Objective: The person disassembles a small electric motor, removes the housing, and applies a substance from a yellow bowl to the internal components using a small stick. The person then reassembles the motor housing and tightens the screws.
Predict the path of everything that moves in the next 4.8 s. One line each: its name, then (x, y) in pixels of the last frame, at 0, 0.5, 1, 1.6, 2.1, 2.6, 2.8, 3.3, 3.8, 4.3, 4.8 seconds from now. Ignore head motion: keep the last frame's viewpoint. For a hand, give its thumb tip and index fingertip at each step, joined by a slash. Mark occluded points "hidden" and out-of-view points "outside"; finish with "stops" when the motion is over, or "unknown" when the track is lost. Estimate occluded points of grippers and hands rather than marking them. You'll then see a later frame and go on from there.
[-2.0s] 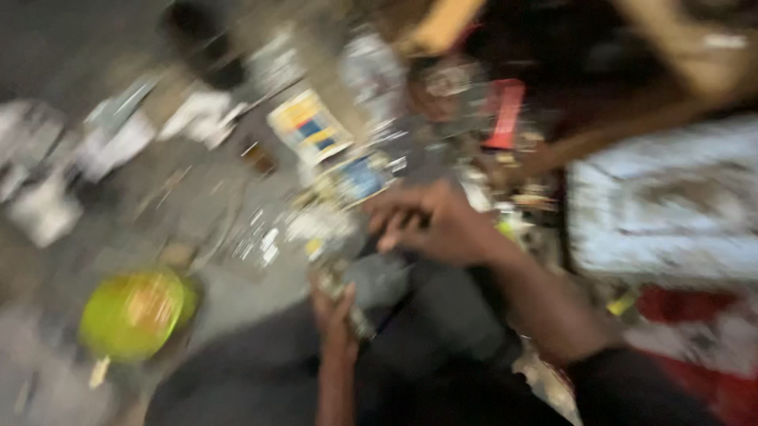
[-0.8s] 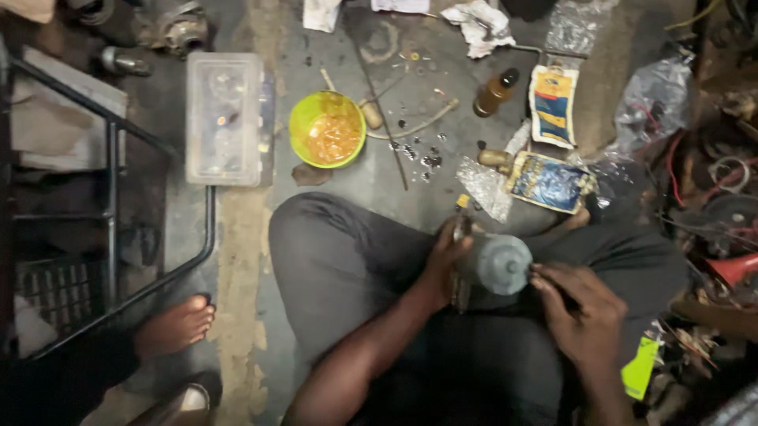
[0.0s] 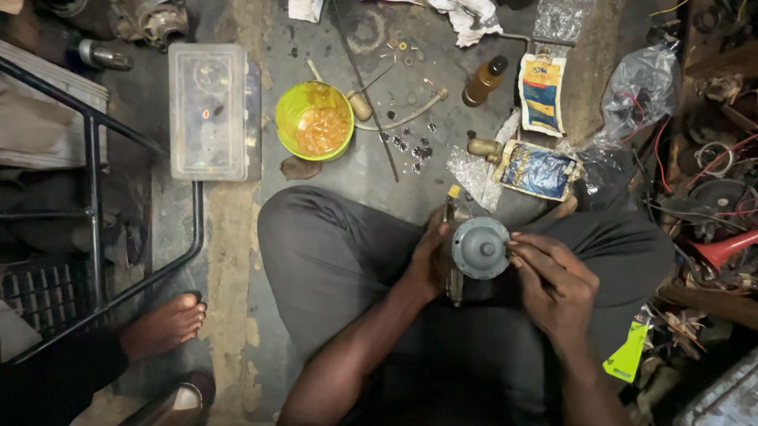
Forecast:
grey cylindrical motor housing: (480, 247) (478, 245) (477, 247) (479, 253) (484, 255) (485, 255) (484, 253) (485, 257) stops
left hand: (444, 227)/(455, 207) (442, 224)/(458, 208) (442, 225)/(459, 213) (445, 229)/(458, 211) (452, 232)/(459, 211) (449, 232)/(457, 211) (449, 232)/(456, 212) (452, 233)/(458, 211) stops
right hand: (516, 254)/(516, 243) (514, 252)/(518, 243) (510, 251)/(518, 244) (507, 263)/(518, 252) (514, 267)/(517, 254) (515, 265)/(516, 255) (520, 265)/(521, 252) (518, 276)/(520, 251) (514, 270)/(525, 262) (523, 275)/(525, 262) (521, 272)/(528, 261)

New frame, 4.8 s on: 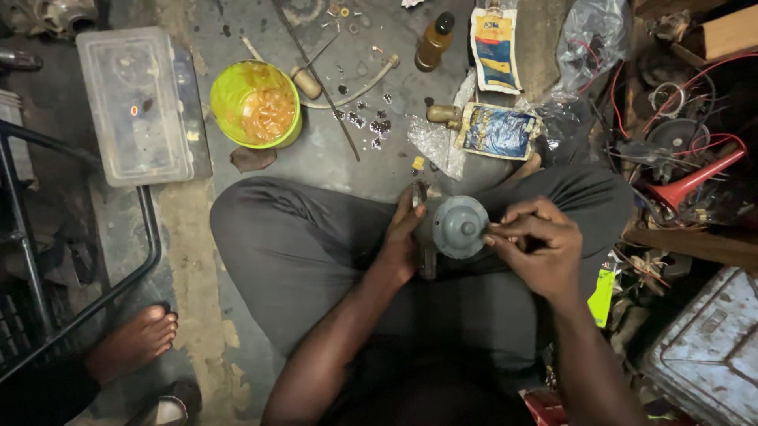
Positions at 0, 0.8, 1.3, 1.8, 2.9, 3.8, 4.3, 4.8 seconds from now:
grey cylindrical motor housing: (457, 226) (457, 226) (458, 226) (460, 228) (465, 234) (461, 228) (453, 244) (450, 239)
left hand: (421, 209)/(424, 182) (422, 206)/(425, 182) (423, 205)/(426, 181) (427, 209)/(427, 183) (440, 219)/(427, 182) (426, 210)/(422, 181) (437, 207)/(437, 181) (436, 199)/(443, 183)
right hand: (487, 237)/(493, 225) (482, 240)/(495, 225) (490, 239)/(494, 220) (489, 246)/(498, 225) (506, 258)/(516, 243) (472, 274)/(497, 194) (441, 274)/(459, 209) (432, 265)/(456, 200)

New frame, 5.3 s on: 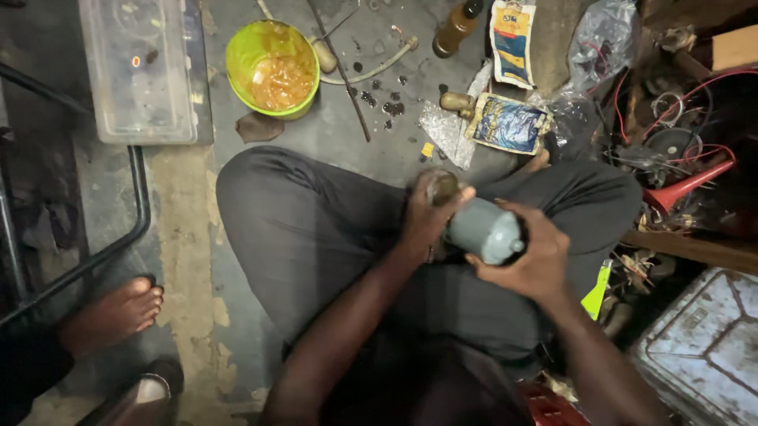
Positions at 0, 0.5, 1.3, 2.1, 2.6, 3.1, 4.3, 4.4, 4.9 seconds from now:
motor gearbox with armature: (439, 206) (450, 218) (453, 211) (457, 212) (448, 213) (459, 216) (467, 217) (470, 218) (475, 219)
grey cylindrical motor housing: (484, 231) (504, 233) (511, 230) (511, 229) (500, 223) (512, 232) (522, 231) stops
left hand: (468, 195)/(452, 178) (443, 180)/(445, 175) (425, 186)/(435, 163) (444, 196)/(440, 165) (457, 198)/(437, 170) (469, 208)/(459, 178) (459, 218)/(451, 177) (464, 220)/(458, 179) (468, 220)/(462, 181)
right hand: (471, 254)/(507, 203) (490, 258)/(526, 206) (505, 263)/(532, 210) (505, 260)/(528, 200) (497, 260)/(529, 195) (512, 268)/(542, 209) (522, 270)/(541, 204) (522, 270)/(542, 203) (529, 268)/(552, 209)

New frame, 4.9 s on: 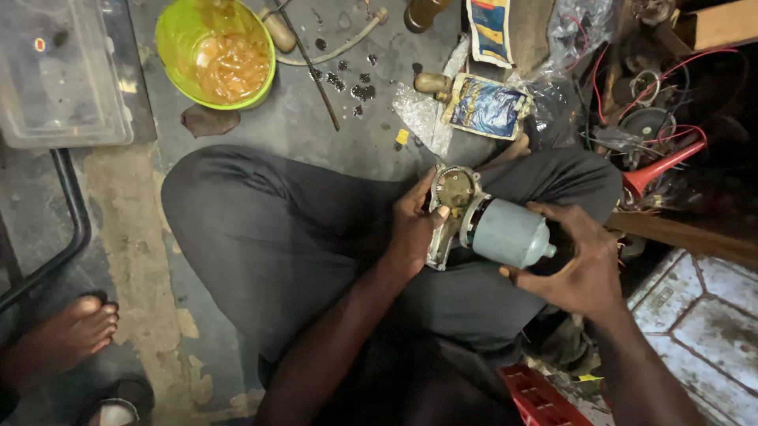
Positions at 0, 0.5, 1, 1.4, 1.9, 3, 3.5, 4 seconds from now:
grey cylindrical motor housing: (509, 233) (514, 238) (518, 246) (520, 250) (581, 268) (483, 333) (472, 342) (451, 332)
left hand: (447, 212)/(440, 171) (446, 216)/(441, 173) (450, 217)/(444, 175) (450, 218)/(447, 174) (439, 211)/(437, 171) (431, 198)/(421, 160) (432, 198)/(422, 157) (427, 199)/(411, 157)
right hand: (513, 268)/(536, 208) (512, 271)/(539, 213) (518, 278)/(544, 221) (519, 281)/(547, 226) (571, 313)/(616, 251) (481, 371)/(500, 302) (469, 375)/(487, 317) (474, 347)/(494, 296)

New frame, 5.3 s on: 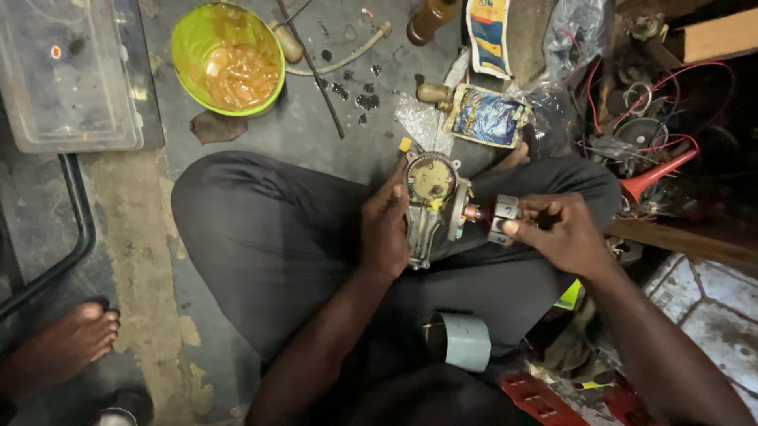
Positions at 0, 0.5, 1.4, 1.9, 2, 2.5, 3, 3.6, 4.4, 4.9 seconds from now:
motor gearbox with armature: (445, 207) (444, 208) (444, 216) (435, 224) (435, 224) (435, 226) (436, 225) (432, 225) (425, 220) (425, 227)
left hand: (397, 184)/(411, 160) (401, 188)/(405, 161) (431, 200)/(436, 184) (434, 209)/(439, 201) (437, 210)/(441, 203) (439, 201)/(441, 198) (437, 201)/(440, 203) (431, 205)/(436, 203) (428, 177)/(432, 179) (437, 190)/(432, 198)
right hand: (504, 229)/(507, 211) (496, 239)/(506, 192) (496, 229)/(466, 180) (493, 225)/(458, 191) (492, 226)/(457, 193) (495, 225)/(455, 193) (489, 231)/(459, 189) (483, 229)/(455, 193) (461, 225)/(489, 157) (454, 266)/(445, 225)

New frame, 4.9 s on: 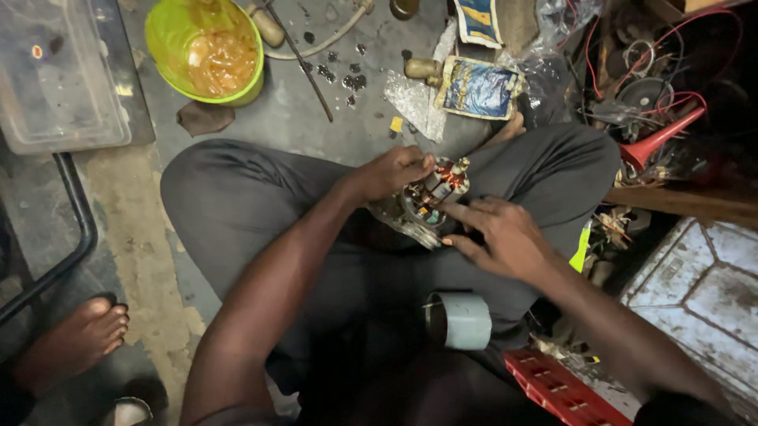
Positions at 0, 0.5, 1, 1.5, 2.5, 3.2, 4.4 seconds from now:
motor gearbox with armature: (424, 206) (424, 206) (428, 208) (432, 208) (436, 203) stops
left hand: (434, 168)/(430, 177) (443, 177)/(442, 186) (445, 180)/(429, 187) (449, 172)/(429, 188) (445, 137)/(443, 168) (457, 137)/(453, 157) (461, 137)/(466, 133)
right hand: (454, 242)/(443, 202) (450, 241)/(442, 204) (477, 213)/(488, 147) (468, 208)/(450, 158) (476, 188)/(468, 156) (483, 198)/(487, 170) (469, 194)/(470, 155)

